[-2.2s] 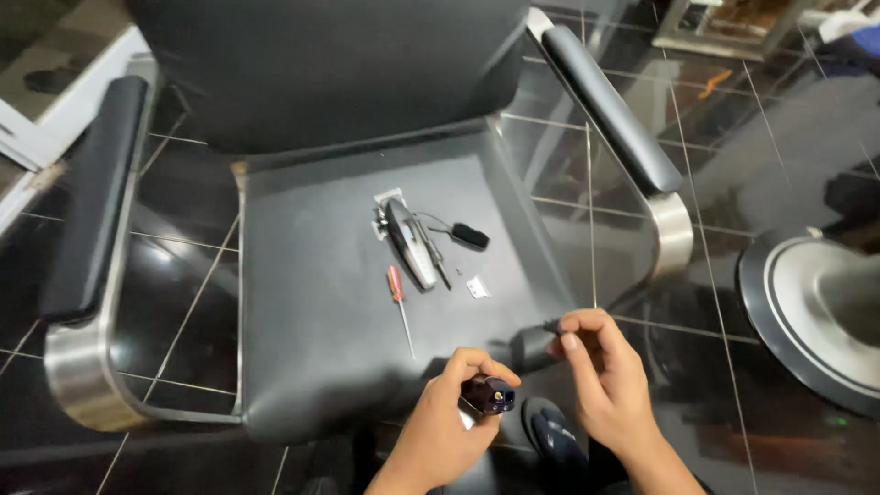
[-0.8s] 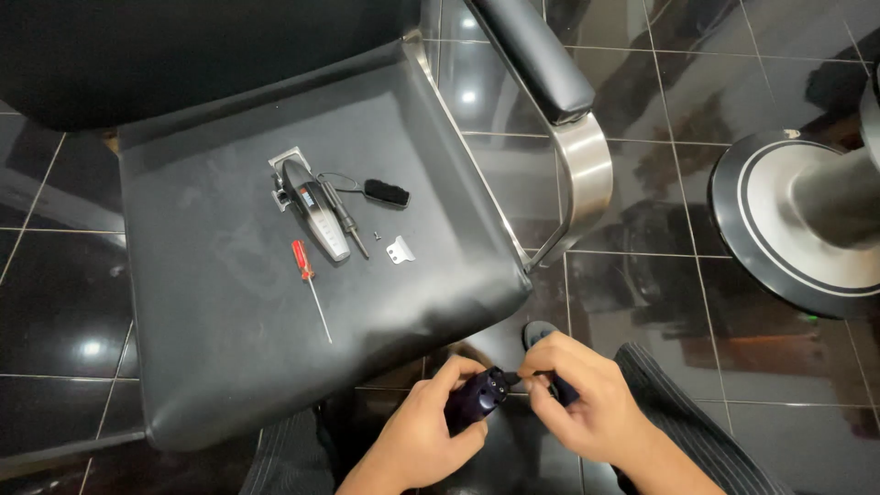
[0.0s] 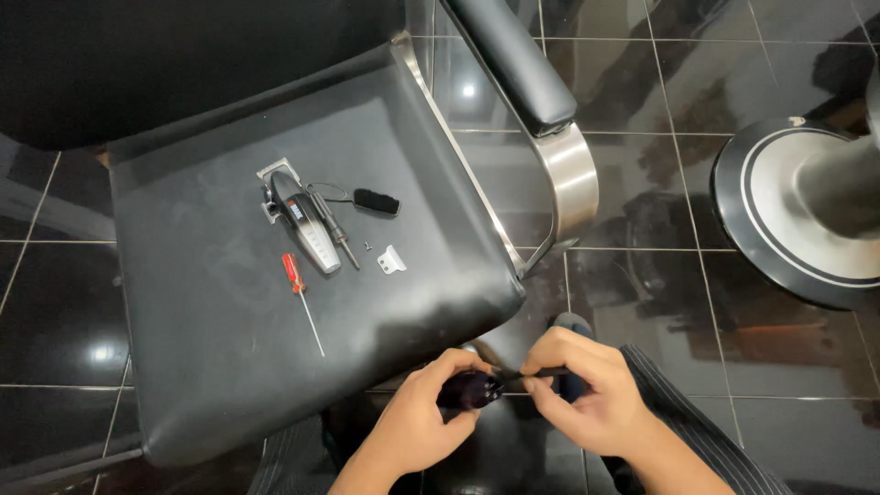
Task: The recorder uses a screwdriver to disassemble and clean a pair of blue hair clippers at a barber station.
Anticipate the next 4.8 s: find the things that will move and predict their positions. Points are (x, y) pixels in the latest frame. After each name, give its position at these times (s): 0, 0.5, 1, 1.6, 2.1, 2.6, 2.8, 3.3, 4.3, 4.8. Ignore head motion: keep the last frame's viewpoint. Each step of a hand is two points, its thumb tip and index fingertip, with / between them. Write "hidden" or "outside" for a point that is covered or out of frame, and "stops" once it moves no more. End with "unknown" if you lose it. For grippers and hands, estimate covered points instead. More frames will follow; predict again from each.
dark blue hair clipper: (470, 391) (473, 391) (464, 383) (466, 384) (468, 390) (464, 409) (464, 408) (462, 402) stops
small black cleaning brush: (525, 374) (510, 394) (502, 386) (521, 387) (494, 390) (485, 396) (486, 393) (503, 382) (475, 371) (491, 374)
left hand: (476, 412)/(483, 368) (476, 410)/(491, 367) (466, 396)/(480, 357) (470, 395)/(476, 359) (464, 406)/(483, 366) (469, 435)/(479, 403) (474, 426)/(474, 397) (469, 421)/(468, 390) (482, 410)/(482, 397) (482, 408)/(470, 386)
right hand: (530, 383)/(532, 370) (536, 403)/(523, 391) (521, 396)/(510, 382) (546, 387)/(539, 377) (510, 397)/(499, 384) (499, 397)/(490, 388) (499, 394)/(490, 385) (524, 379)/(516, 372) (488, 387)/(483, 367) (505, 370)/(502, 368)

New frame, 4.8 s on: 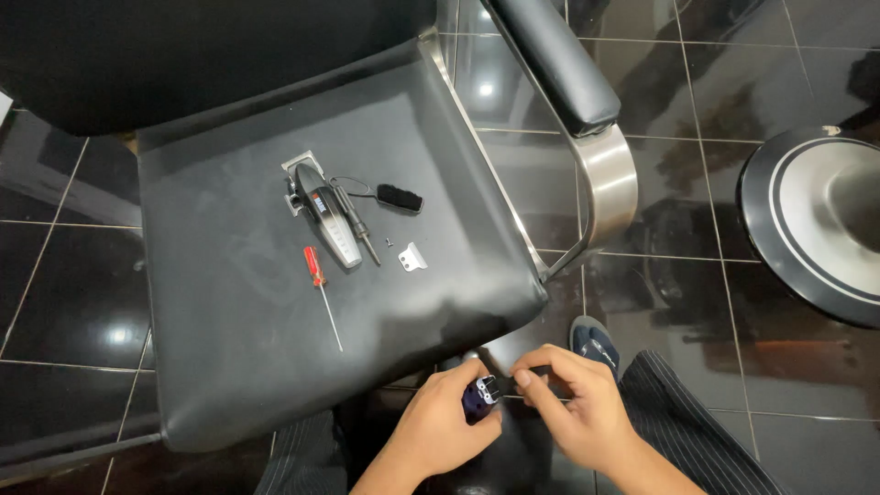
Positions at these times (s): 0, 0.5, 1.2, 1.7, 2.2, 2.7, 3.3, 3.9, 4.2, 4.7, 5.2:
small black cleaning brush: (509, 380) (501, 386) (507, 385) (510, 383) (509, 380) (498, 387) (514, 381) (526, 383) (500, 388) (503, 391) (524, 394)
left hand: (498, 413)/(486, 391) (498, 412)/(484, 390) (500, 409)/(491, 384) (501, 408)/(488, 374) (494, 404)/(481, 380) (490, 408)/(483, 382) (482, 414)/(474, 386) (480, 401)/(470, 376) (483, 401)/(475, 377) (482, 403)/(481, 374) (478, 395)/(480, 374)
right hand: (523, 376)/(520, 374) (503, 397)/(499, 382) (514, 386)/(514, 373) (520, 385)/(525, 367) (517, 387)/(519, 374) (508, 397)/(504, 378) (516, 380)/(518, 381) (526, 376)/(527, 378) (504, 391)/(505, 380) (509, 389)/(508, 381) (525, 385)/(527, 385)

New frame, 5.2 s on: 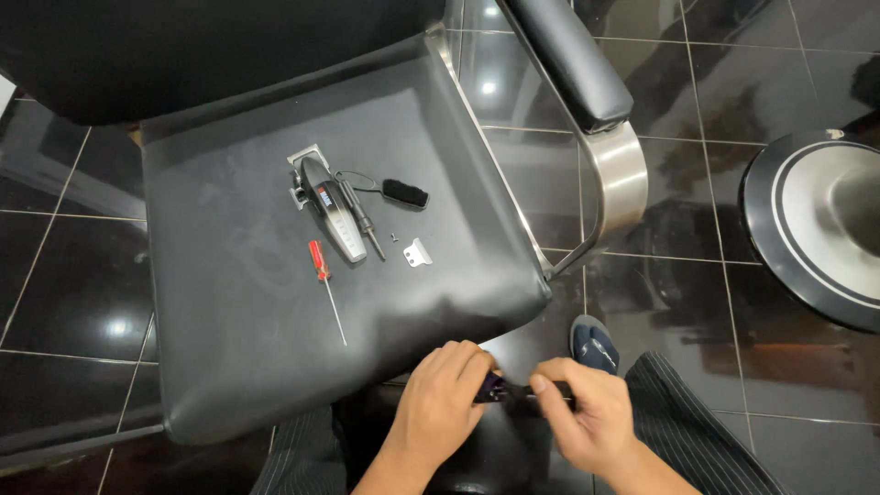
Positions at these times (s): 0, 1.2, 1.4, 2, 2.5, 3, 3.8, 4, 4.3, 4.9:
dark blue hair clipper: (490, 389) (497, 396) (495, 394) (490, 408) (490, 414) (491, 408) (485, 402) (485, 401) (483, 398) (470, 417)
small black cleaning brush: (531, 391) (519, 388) (525, 386) (550, 381) (532, 406) (523, 395) (521, 394) (531, 396) (508, 400) (544, 398)
left hand: (484, 390)/(487, 369) (490, 402)/(495, 375) (494, 401)/(496, 370) (501, 417)/(497, 385) (501, 438)/(504, 391) (498, 424)/(499, 377) (501, 418)/(495, 368) (499, 415)/(494, 368) (498, 412)/(490, 366) (484, 437)/(492, 388)
right hand: (531, 381)/(534, 381) (525, 383)/(529, 387) (533, 375)/(535, 380) (577, 377)/(564, 367) (549, 411)/(539, 401) (538, 396)/(532, 388) (538, 403)/(536, 392) (539, 400)/(539, 388) (516, 408)/(517, 396) (556, 403)/(554, 392)

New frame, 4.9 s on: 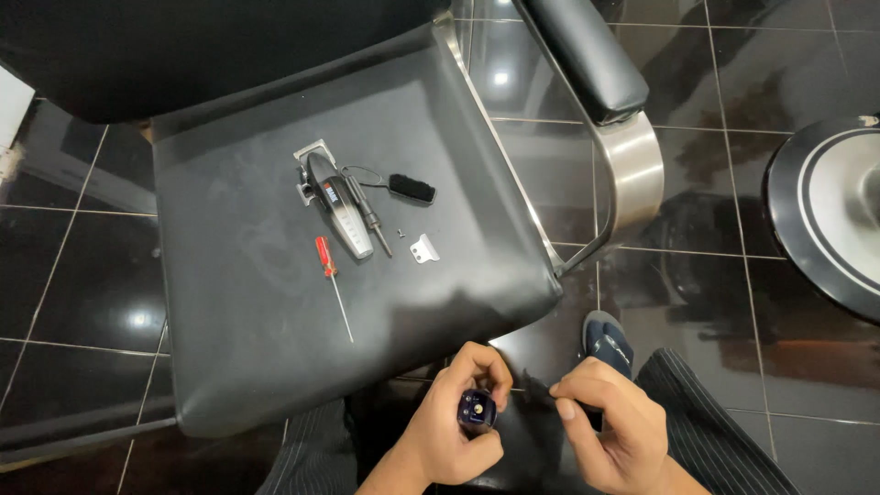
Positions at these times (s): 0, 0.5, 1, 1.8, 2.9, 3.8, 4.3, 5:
dark blue hair clipper: (476, 412) (472, 422) (478, 433) (489, 440) (491, 414) (475, 450) (478, 454) (485, 458)
left hand: (490, 432)/(498, 383) (494, 432)/(488, 395) (508, 431)/(490, 400) (531, 429)/(497, 402) (524, 410)/(499, 378) (533, 430)/(491, 420) (536, 434)/(494, 421) (542, 442)/(500, 424)

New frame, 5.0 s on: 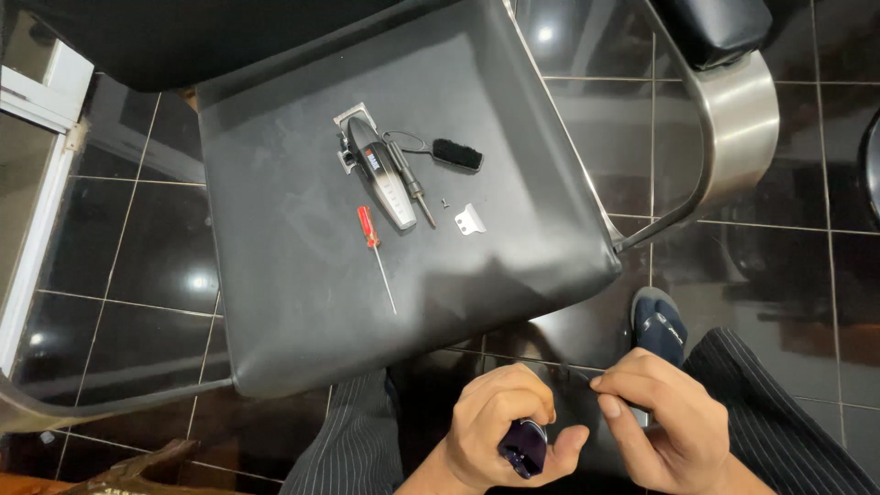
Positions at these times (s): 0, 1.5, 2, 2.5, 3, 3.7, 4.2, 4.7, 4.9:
dark blue hair clipper: (524, 445) (541, 387) (536, 398) (537, 401) (543, 402) (534, 420) (534, 421) (521, 413) (513, 409)
small black cleaning brush: (590, 385) (578, 391) (613, 365) (612, 365) (605, 359) (598, 360) (595, 363) (590, 365) (587, 366)
left hand: (587, 432)/(541, 411) (561, 374)/(541, 353) (580, 395)/(549, 354) (577, 399)/(550, 354) (576, 396)/(557, 355) (579, 410)/(551, 373) (586, 420)/(549, 374) (583, 447)/(535, 364) (566, 444)/(528, 352)
right hand: (604, 392)/(603, 383) (597, 398)/(591, 390) (638, 369)/(636, 357) (635, 371)/(632, 358) (626, 363)/(624, 353) (616, 365)/(617, 352) (614, 366)/(615, 353) (609, 371)/(609, 358) (606, 375)/(607, 358)

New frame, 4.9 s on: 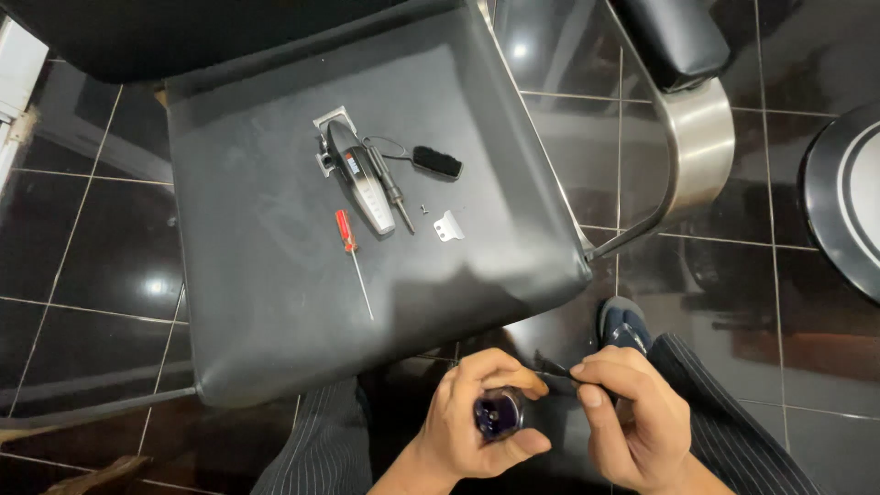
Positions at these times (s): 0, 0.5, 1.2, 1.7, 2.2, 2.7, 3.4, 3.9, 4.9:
dark blue hair clipper: (498, 414) (477, 401) (479, 385) (487, 380) (519, 358) (530, 365) (532, 366) (530, 363) (513, 389)
small black cleaning brush: (568, 373) (564, 381) (532, 387) (519, 375) hidden hidden hidden hidden hidden
left hand: (548, 447)/(512, 359) (458, 340)/(483, 342) (454, 332)/(473, 325) (473, 328)/(487, 323) (531, 372)/(525, 333) (544, 381)/(535, 338) (546, 383)/(542, 337) (540, 377)/(539, 338) (526, 391)/(527, 366)
right hand: (585, 381)/(587, 365) (580, 386)/(583, 374) (541, 392)/(537, 389) (536, 379)/(527, 369) (550, 359)/(540, 354) (557, 370)/(521, 357) (559, 368)/(524, 358) (558, 367)/(530, 367) (529, 424)/(535, 368)

